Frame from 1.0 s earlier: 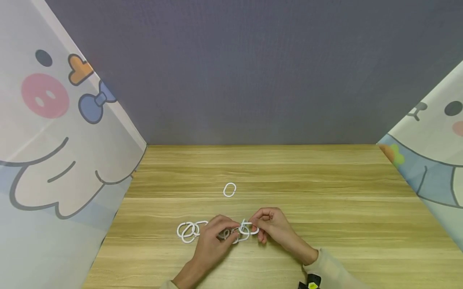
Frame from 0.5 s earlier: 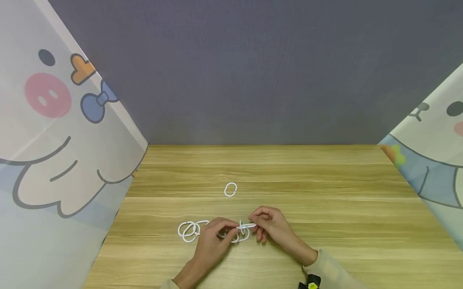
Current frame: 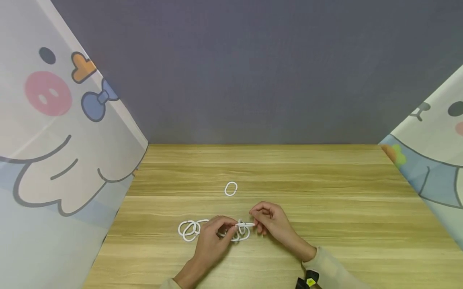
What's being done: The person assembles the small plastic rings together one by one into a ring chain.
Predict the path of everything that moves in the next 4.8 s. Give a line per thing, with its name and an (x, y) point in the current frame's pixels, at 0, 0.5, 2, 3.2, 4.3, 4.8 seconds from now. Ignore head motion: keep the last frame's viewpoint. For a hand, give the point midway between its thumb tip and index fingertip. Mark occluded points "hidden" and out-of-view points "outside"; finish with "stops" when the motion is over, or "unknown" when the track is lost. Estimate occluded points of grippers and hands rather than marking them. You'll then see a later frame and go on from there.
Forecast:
white plastic ring: (231, 189) (231, 189) (231, 189) (253, 197) (260, 210) (256, 216)
right hand: (251, 218) (245, 208) (230, 191) (248, 200) (264, 212) (260, 219)

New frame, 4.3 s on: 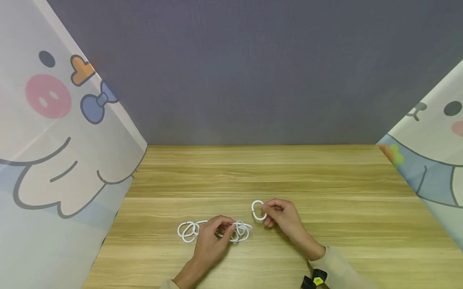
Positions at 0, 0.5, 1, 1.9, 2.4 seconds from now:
white plastic ring: (259, 210) (255, 216) (251, 220) (258, 218) (262, 218)
right hand: (263, 213) (259, 219) (255, 226) (259, 218) (267, 220)

